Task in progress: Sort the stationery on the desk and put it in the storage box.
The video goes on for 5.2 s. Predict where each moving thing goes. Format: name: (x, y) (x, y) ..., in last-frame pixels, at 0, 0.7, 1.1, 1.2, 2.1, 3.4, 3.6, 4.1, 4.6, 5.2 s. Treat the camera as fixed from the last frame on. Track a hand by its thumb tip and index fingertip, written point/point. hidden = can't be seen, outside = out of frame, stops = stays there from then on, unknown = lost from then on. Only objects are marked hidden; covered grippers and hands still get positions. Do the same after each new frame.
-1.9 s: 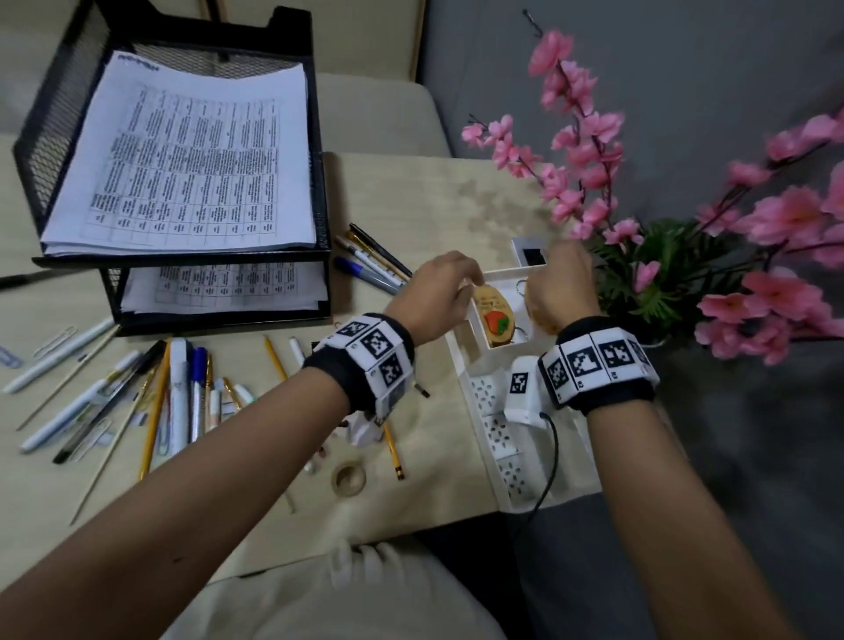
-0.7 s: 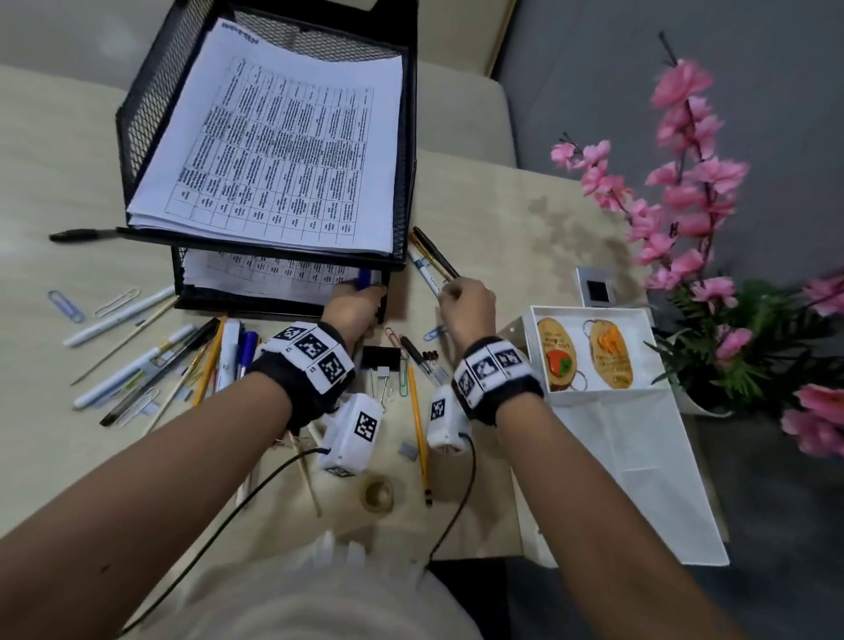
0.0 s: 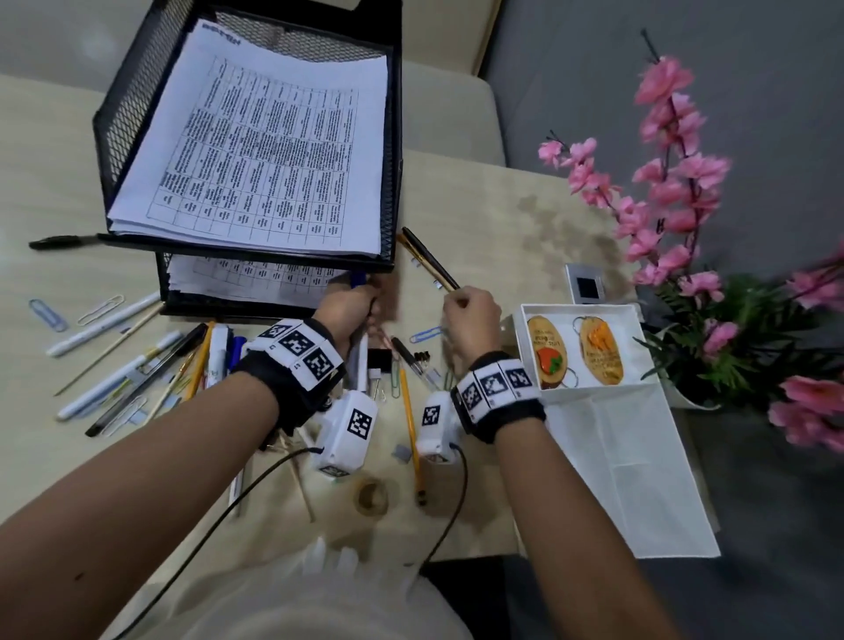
grey marker with blue cap: (359, 330) (375, 336) (335, 323) (313, 328) (616, 354) (640, 428) (629, 408) stops
wooden paintbrush with gold ferrule: (425, 263) (408, 327) (359, 297) (336, 301) (625, 404) (659, 389) (668, 389) (671, 386) stops
solid black pen: (431, 257) (431, 257) (442, 245) (442, 246) (696, 451) hidden hidden hidden hidden hidden
long yellow pencil: (411, 433) (411, 433) (411, 433) (411, 433) hidden hidden hidden hidden (411, 406) (283, 362)
left hand: (375, 291)/(380, 294) (396, 290)/(405, 300) (368, 302)/(370, 316) (348, 307)/(352, 322) (643, 373)/(638, 396) (660, 355)/(643, 362) (679, 350)/(674, 343) (595, 359)/(620, 322) (300, 319)/(307, 328) (254, 318)/(268, 349)
right hand: (451, 300)/(443, 303) (435, 378)/(420, 372) (454, 262)/(457, 255) (450, 272)/(457, 268) (670, 423)/(663, 414) (681, 396)/(675, 397) (681, 402)/(671, 400) (687, 405)/(668, 369) (406, 442)/(419, 438) (345, 401)/(332, 409)

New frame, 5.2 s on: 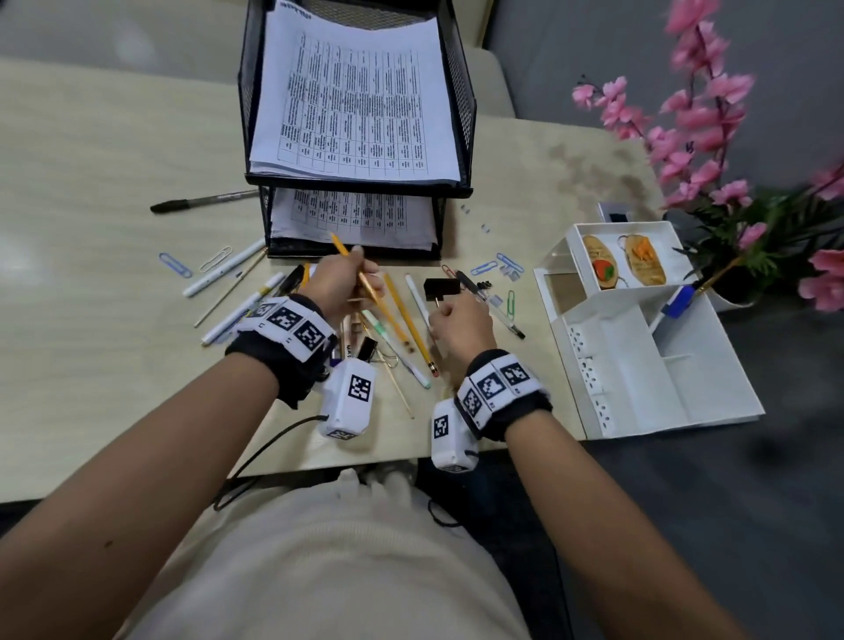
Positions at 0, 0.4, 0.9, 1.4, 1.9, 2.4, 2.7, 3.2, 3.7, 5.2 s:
long yellow pencil: (372, 293) (366, 304) (349, 296) (354, 298) (386, 273) (678, 223) (697, 258) (696, 291) (760, 313) (704, 315)
yellow pencil with red eraser: (409, 321) (409, 321) (409, 321) (413, 327) (426, 278) (783, 274) (730, 293) (691, 307) stops
white pencil: (421, 310) (406, 294) (357, 274) (359, 281) (397, 256) (689, 220) (703, 262) hidden hidden hidden
clear pen with black cap: (489, 303) (489, 303) (486, 299) (374, 285) (366, 349) hidden hidden hidden (680, 310) (661, 301)
left hand: (356, 247)/(375, 268) (384, 278)/(397, 290) (373, 259)/(379, 275) (366, 252)/(387, 266) (403, 264)/(408, 295) (697, 242)/(683, 262) (690, 284)/(669, 288) (687, 301)/(675, 299) (682, 277)/(678, 276) (313, 280)/(326, 290)
right hand: (433, 315)/(424, 322) (426, 322)/(431, 336) (515, 325)/(508, 321) (400, 333)/(396, 333) (425, 306)/(434, 307) (748, 290)/outside (715, 306)/(779, 255) (721, 273)/(726, 276) (833, 274)/(817, 280) (422, 358)/(420, 357)

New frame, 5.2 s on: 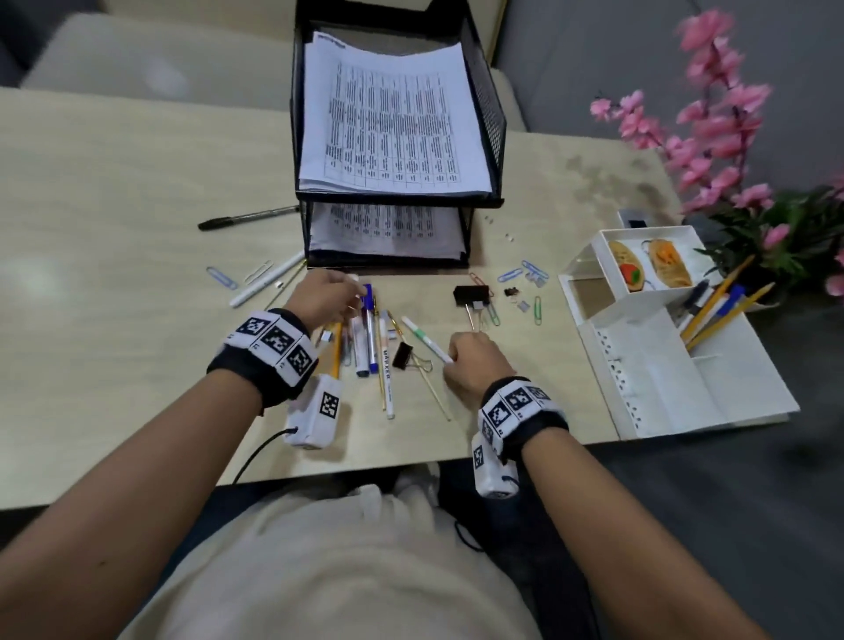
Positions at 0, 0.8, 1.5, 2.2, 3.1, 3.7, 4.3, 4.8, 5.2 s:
white pen with green band: (429, 342) (295, 322) (260, 319) (271, 302) (704, 237) (732, 287) (742, 288) (726, 294) (714, 299)
slim white marker with lettering: (385, 367) (388, 347) (255, 295) (269, 287) (711, 230) (747, 259) (780, 287) (737, 314) hidden
ballpoint pen with blue cap: (371, 329) (371, 329) (371, 315) (296, 315) (693, 294) (712, 305) hidden hidden hidden
thick white marker: (359, 335) (359, 335) (359, 335) (352, 321) (812, 310) (737, 308) (719, 322) stops
left hand: (354, 289)/(368, 298) (310, 279)/(327, 300) (277, 295)/(284, 300) (284, 274)/(296, 284) (716, 265)/(697, 271) (716, 307)/(698, 296) (752, 294)/(731, 297) (745, 286)/(750, 260) (683, 315)/(728, 278)
right hand: (456, 362)/(453, 361) (396, 388)/(403, 389) (376, 338)/(377, 328) (340, 320)/(350, 325) (751, 313)/outside (738, 310)/(750, 286) (813, 271)/(829, 273) (764, 296)/(759, 304) (763, 319)/(745, 302)

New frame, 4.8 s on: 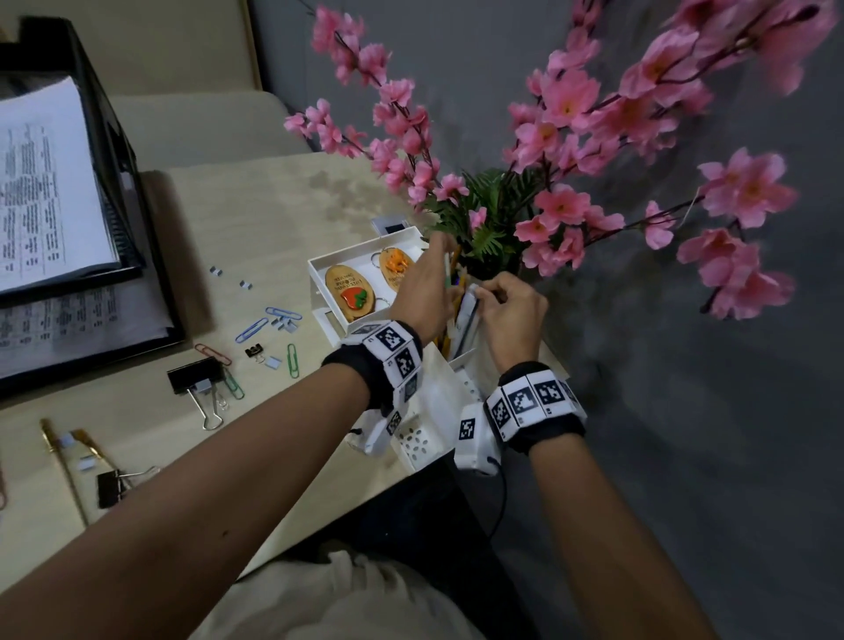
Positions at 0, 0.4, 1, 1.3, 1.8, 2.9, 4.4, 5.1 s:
white pen with green band: (444, 295) (440, 301) (434, 310) stops
large black binder clip: (196, 377) (196, 377) (196, 377) (196, 376) (187, 369) outside (373, 374) (438, 373)
medium black binder clip: (111, 488) (111, 488) (111, 488) (111, 488) (111, 488) (111, 488) (448, 421) (445, 425)
left hand: (455, 282)/(451, 255) (422, 324)/(449, 274) (154, 318)/(173, 317) (47, 422)/(52, 420) (151, 391)/(156, 365) (19, 416)/(3, 430) (367, 345)/(366, 352) (416, 339)/(420, 346)
right hand: (478, 286)/(478, 294) (485, 308)/(471, 294) (264, 319)/(249, 315) (193, 414)/(212, 398) (207, 414)/(202, 413) outside (465, 379)/(447, 387) (451, 349)/(438, 353)

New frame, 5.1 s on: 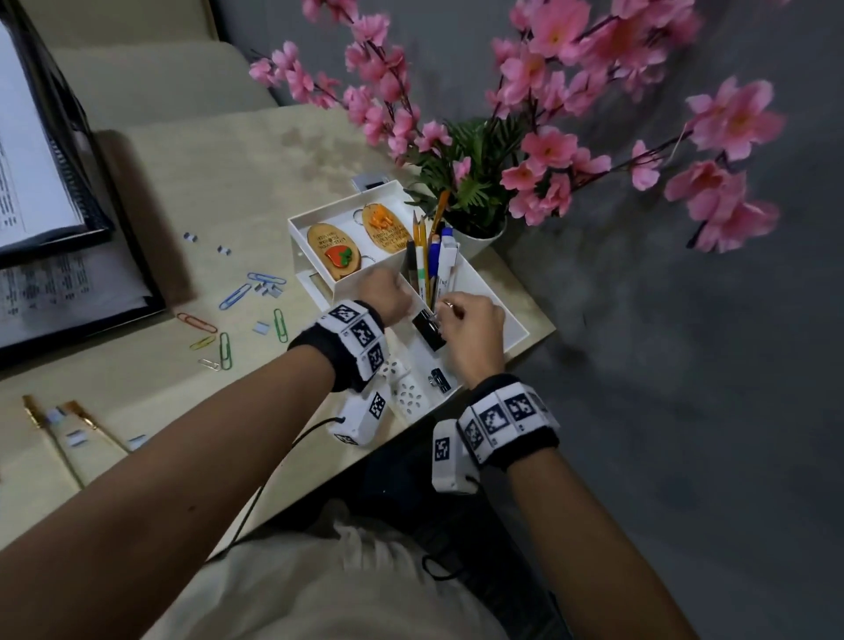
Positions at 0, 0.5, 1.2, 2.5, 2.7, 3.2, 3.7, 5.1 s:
large black binder clip: (429, 329) (425, 336) (420, 346) stops
thin wooden paintbrush: (53, 442) (53, 442) (62, 477) outside outside outside outside (350, 262)
thin wooden paintbrush: (100, 428) (100, 428) (100, 428) (2, 495) outside outside outside (351, 267)
yellow pencil with dark end: outside outside outside outside outside outside outside (383, 237)
long fine wooden paintbrush: outside outside outside outside outside outside outside (513, 304)
left hand: (404, 297)/(409, 303) (342, 310)/(362, 315) (88, 441)/(51, 471) outside outside outside outside (383, 264)/(392, 282)
right hand: (441, 304)/(428, 309) (393, 330)/(407, 359) (230, 466)/(223, 443) (78, 493)/(112, 468) (32, 479)/(41, 488) outside outside (509, 305)/(503, 302)

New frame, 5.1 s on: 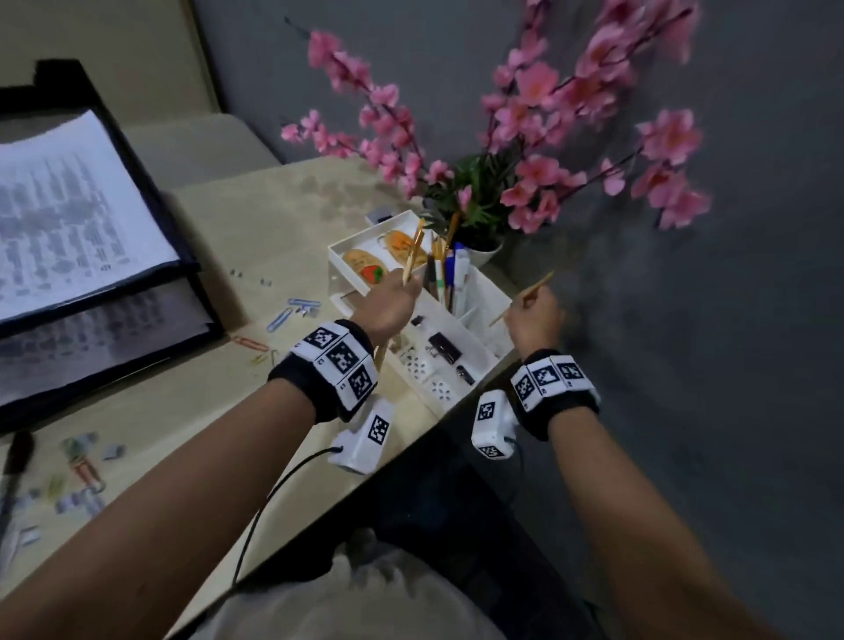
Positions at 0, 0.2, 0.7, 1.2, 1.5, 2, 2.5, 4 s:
thin wooden paintbrush: (413, 257) (459, 257) (501, 273) (576, 255) (540, 290) (541, 303) (541, 303) hidden
thin wooden paintbrush: (418, 257) (457, 260) (500, 276) (574, 259) (541, 294) (547, 303) (547, 303) hidden
yellow pencil with dark end: (414, 251) (445, 254) (473, 274) (467, 230) (464, 246) (448, 264) (462, 260) hidden
long fine wooden paintbrush: (522, 298) (518, 294) (486, 321) (451, 351) (451, 351) (450, 365) (517, 295) hidden
left hand: (419, 270)/(424, 287) (446, 278)/(436, 290) (472, 306)/(454, 295) (464, 223)/(468, 243) (462, 238)/(457, 237) (443, 259)/(434, 278) (457, 264)/(453, 264) outside
right hand: (519, 300)/(513, 299) (524, 295)/(529, 284) (473, 273)/(473, 280) (581, 232)/(571, 244) (533, 278)/(536, 274) (448, 323)/(444, 323) (531, 277)/(540, 261) outside/(35, 491)

